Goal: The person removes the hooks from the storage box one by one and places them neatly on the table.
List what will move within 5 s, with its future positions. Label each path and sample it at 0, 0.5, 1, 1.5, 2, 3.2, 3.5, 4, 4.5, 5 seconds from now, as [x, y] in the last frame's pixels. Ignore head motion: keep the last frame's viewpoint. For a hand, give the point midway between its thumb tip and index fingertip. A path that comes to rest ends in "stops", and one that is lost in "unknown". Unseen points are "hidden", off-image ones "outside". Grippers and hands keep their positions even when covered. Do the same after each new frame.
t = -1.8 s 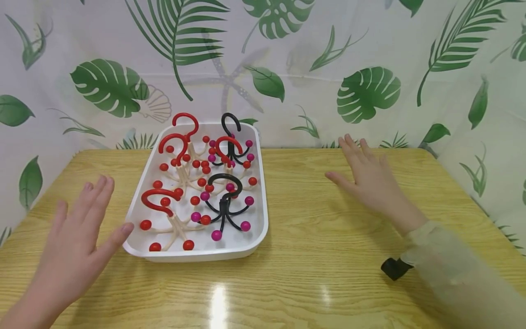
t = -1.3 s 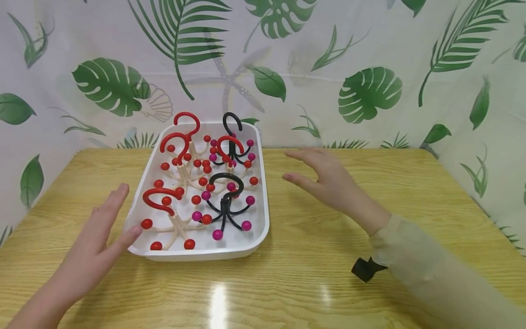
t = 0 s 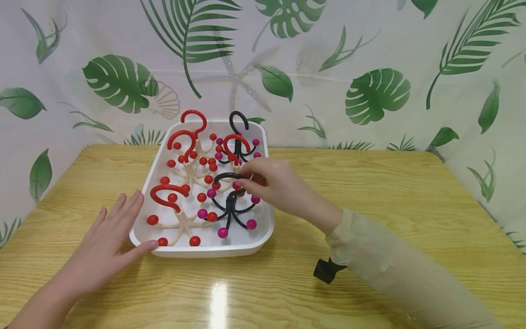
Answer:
black hook with magenta balls: [230, 202] [230, 195] [242, 182] [280, 152] [295, 147] [288, 149] stops
right hand: [248, 182] [250, 176] [266, 157] [303, 126] [312, 121] [305, 129] [305, 129] [282, 126] [255, 139] [247, 144]

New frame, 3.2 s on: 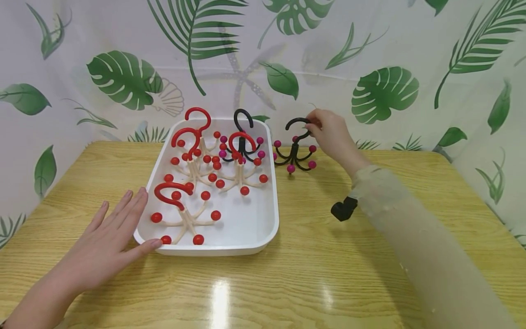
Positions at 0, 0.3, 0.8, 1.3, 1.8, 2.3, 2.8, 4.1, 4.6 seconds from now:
red and beige hook with red balls: [240, 164] [240, 164] [240, 164] [240, 164] [240, 164] [240, 164] [240, 164] [248, 151] [278, 147]
right hand: [311, 128] [310, 127] [287, 124] [260, 138] [252, 142] [250, 142] [250, 140] [258, 121] [285, 112]

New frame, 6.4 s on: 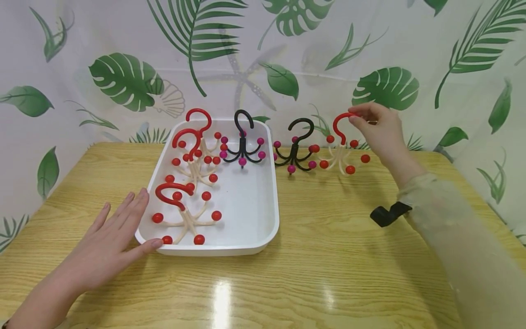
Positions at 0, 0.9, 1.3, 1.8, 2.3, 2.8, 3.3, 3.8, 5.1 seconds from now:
right hand: [350, 117] [343, 125] [343, 126] [343, 126] [342, 120] [318, 113] [283, 115] [263, 121] [256, 128]

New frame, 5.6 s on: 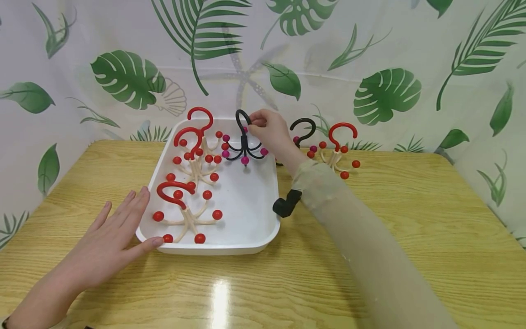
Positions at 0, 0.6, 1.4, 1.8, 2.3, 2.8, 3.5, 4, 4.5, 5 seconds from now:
black hook with magenta balls: [244, 140] [241, 134] [270, 141] [294, 148] [310, 158] [307, 169] [300, 173] [297, 175] stops
right hand: [258, 127] [259, 121] [292, 124] [315, 129] [329, 139] [326, 150] [319, 156] stops

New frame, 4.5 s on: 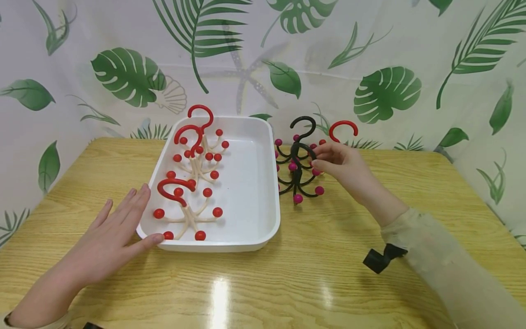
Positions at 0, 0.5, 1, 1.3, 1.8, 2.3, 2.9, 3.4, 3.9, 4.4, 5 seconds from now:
red and beige hook with red balls: [186, 208] [186, 208] [186, 208] [186, 208] [186, 208] [186, 208] [186, 208] [187, 208] [187, 207] [198, 198] [231, 189]
right hand: [316, 159] [317, 157] [318, 155] [318, 151] [299, 137] [242, 153] [204, 176] [198, 184] [199, 183] [214, 172] [252, 164]

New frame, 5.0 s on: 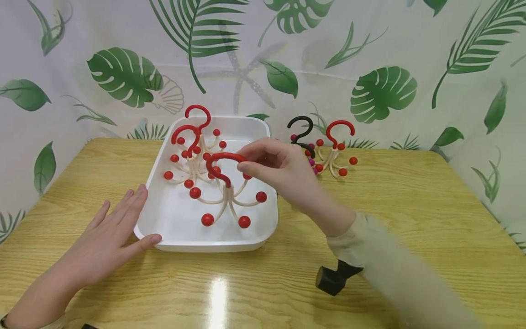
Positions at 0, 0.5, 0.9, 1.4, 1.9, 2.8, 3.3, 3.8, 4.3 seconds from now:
red and beige hook with red balls: [228, 189] [271, 186] [310, 181] [346, 167] [350, 166] [342, 174] stops
right hand: [250, 163] [296, 161] [337, 155] [372, 140] [370, 142] [358, 152] [360, 155] stops

